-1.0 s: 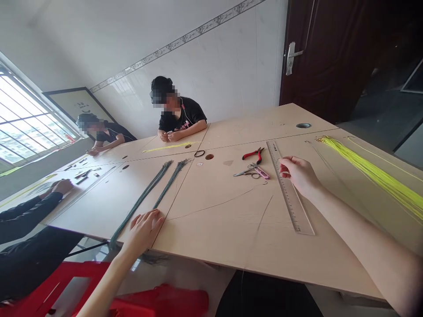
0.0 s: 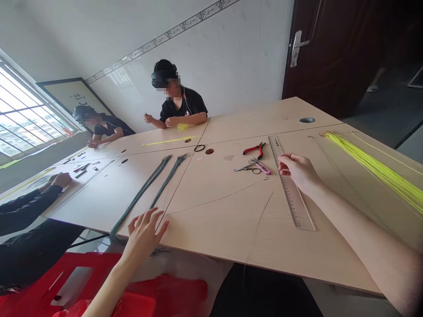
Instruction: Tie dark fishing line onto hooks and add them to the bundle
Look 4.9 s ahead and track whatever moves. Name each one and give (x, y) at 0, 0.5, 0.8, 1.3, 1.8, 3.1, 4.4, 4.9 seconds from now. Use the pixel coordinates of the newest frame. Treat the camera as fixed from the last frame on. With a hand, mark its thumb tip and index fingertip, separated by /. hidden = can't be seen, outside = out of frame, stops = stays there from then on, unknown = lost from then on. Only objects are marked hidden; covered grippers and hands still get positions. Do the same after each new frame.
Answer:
dark fishing line with hook: (198, 203) (198, 203) (198, 203) (206, 247) (206, 250) (215, 258) (194, 206) (204, 204)
dark fishing line with hook: (262, 214) (263, 214) (269, 218) stops
left hand: (165, 222)/(164, 214) (189, 229)/(190, 212) (191, 246)/(192, 225) outside/(194, 309) (168, 251)/(172, 249) outside (139, 194)/(144, 202) (137, 220)/(143, 236)
right hand: (279, 155)/(276, 159) (260, 165)/(256, 167) (249, 183)/(246, 184) stops

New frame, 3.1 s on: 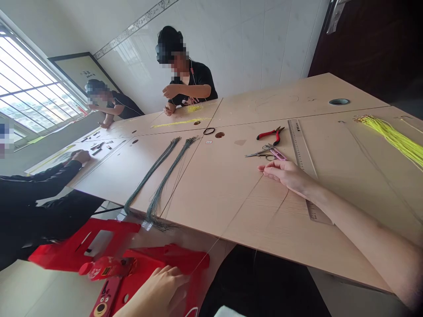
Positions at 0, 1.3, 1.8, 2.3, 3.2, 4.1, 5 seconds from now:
dark fishing line with hook: (219, 238) (201, 189) (212, 188) (221, 224) (231, 209) (246, 208) (155, 193)
dark fishing line with hook: (280, 206) (279, 207) (278, 208) (279, 208) (278, 207) (283, 198) (283, 204)
left hand: (180, 287)/(193, 286) (147, 172)/(152, 180) (145, 196)/(151, 212) (185, 235)/(192, 218) (209, 209)/(212, 202) (268, 173)/(266, 169) (175, 139)/(175, 140)
right hand: (263, 169)/(260, 170) (262, 168)/(260, 169) (262, 167)/(260, 170) (262, 169)/(260, 171) (267, 159)/(262, 161) (290, 140)/(281, 143) (274, 154)/(270, 159)

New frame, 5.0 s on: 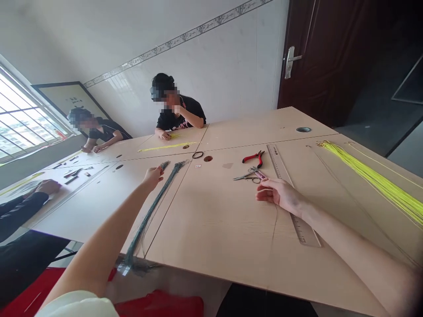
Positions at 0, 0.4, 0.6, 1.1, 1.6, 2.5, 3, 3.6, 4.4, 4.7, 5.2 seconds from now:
dark fishing line with hook: (140, 227) (145, 218) hidden hidden hidden hidden hidden hidden hidden hidden hidden
dark fishing line with hook: (274, 229) (274, 221) (274, 218) (273, 219) (267, 229) (256, 221) (257, 220) (259, 222) (260, 222) (261, 221) (261, 225)
left hand: (164, 165)/(164, 166) (172, 153)/(170, 154) (177, 151)/(176, 152) (202, 153)/(202, 152) (244, 187)/(252, 193) (249, 196)/(246, 203) (253, 198)/(249, 208) (252, 200)/(248, 208) stops
right hand: (259, 179)/(256, 183) (255, 183)/(255, 187) (255, 182)/(256, 186) (255, 181)/(253, 185) (254, 188)/(256, 190) (256, 182)/(253, 187) (250, 195)/(249, 199) (252, 199)/(251, 200) stops

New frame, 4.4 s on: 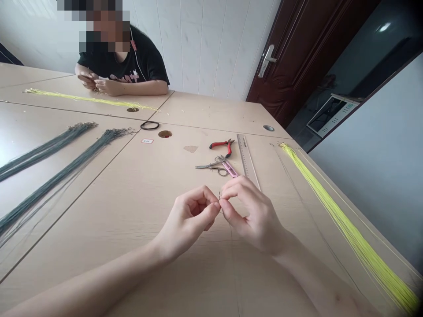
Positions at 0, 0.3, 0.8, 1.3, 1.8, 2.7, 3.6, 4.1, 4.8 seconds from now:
red-handled pliers: (224, 145) (224, 145) (224, 145) (224, 145) (224, 145) (224, 138) (204, 202) (245, 183) (243, 205)
dark fishing line with hook: (232, 242) (232, 238) (230, 243) (224, 239) (225, 232) (195, 225) (192, 183) (203, 244) (209, 244)
left hand: (220, 201)/(215, 215) (219, 201)/(213, 213) (219, 201)/(213, 212) (221, 196)/(216, 211) (218, 197)/(214, 208) (191, 168)/(198, 176) (196, 183)/(196, 192) (200, 183)/(199, 194) (214, 203)/(213, 214)
right hand: (224, 201)/(223, 206) (224, 201)/(220, 207) (224, 201)/(219, 207) (223, 198)/(220, 201) (235, 182)/(234, 185) (222, 145)/(225, 146) (183, 259)/(196, 193) (234, 211)/(229, 186) (242, 201)/(239, 201)

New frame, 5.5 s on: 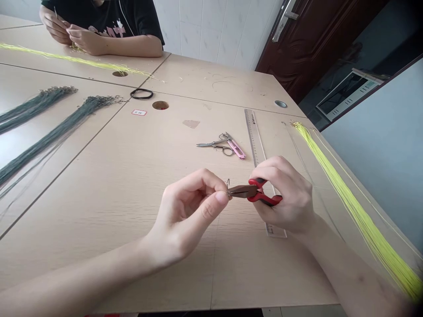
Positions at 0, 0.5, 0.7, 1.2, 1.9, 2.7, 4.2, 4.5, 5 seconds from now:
red-handled pliers: (254, 191) (255, 191) (259, 182) (247, 182) (265, 168) (256, 181) (217, 121) stops
dark fishing line with hook: (215, 240) (216, 238) (224, 188) (219, 186) (238, 182) (213, 232) (208, 232) (212, 235) (214, 234)
left hand: (225, 193)/(221, 205) (226, 191)/(222, 203) (217, 202)/(214, 222) (248, 282)/(240, 302) unknown
right hand: (254, 184)/(250, 186) (255, 184)/(250, 187) (254, 192)/(248, 190) (244, 195)/(240, 196) (257, 178)/(258, 179) (250, 189)/(250, 186) (230, 164)/(226, 167) (232, 179)/(226, 176) (238, 186)/(237, 191)

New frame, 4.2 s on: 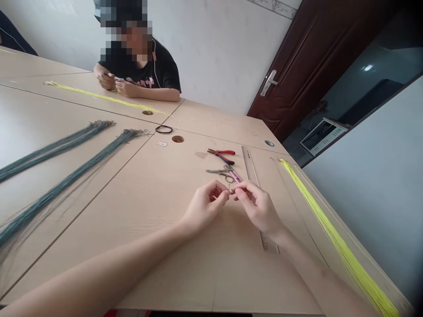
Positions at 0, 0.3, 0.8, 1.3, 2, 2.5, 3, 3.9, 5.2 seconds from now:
clear plastic ruler: (256, 192) (256, 192) (256, 192) (256, 192) (256, 192) (257, 274) (300, 264) (288, 253) hidden
dark fishing line with hook: (219, 242) (224, 242) (226, 241) (225, 244) (222, 246) (217, 262) (220, 262) (238, 261) (256, 253)
left hand: (230, 191)/(227, 198) (235, 199)/(231, 206) (235, 206)/(234, 211) (235, 207)/(234, 213) (233, 198)/(229, 204) (233, 197)/(229, 205) (235, 203)/(232, 211) (249, 240)/(242, 248) (256, 258)/(258, 261)
right hand: (236, 189)/(232, 191) (238, 200)/(233, 198) (242, 205)/(241, 209) (245, 205)/(241, 212) (256, 201)/(254, 207) outside outside (279, 276)/(292, 267) unknown

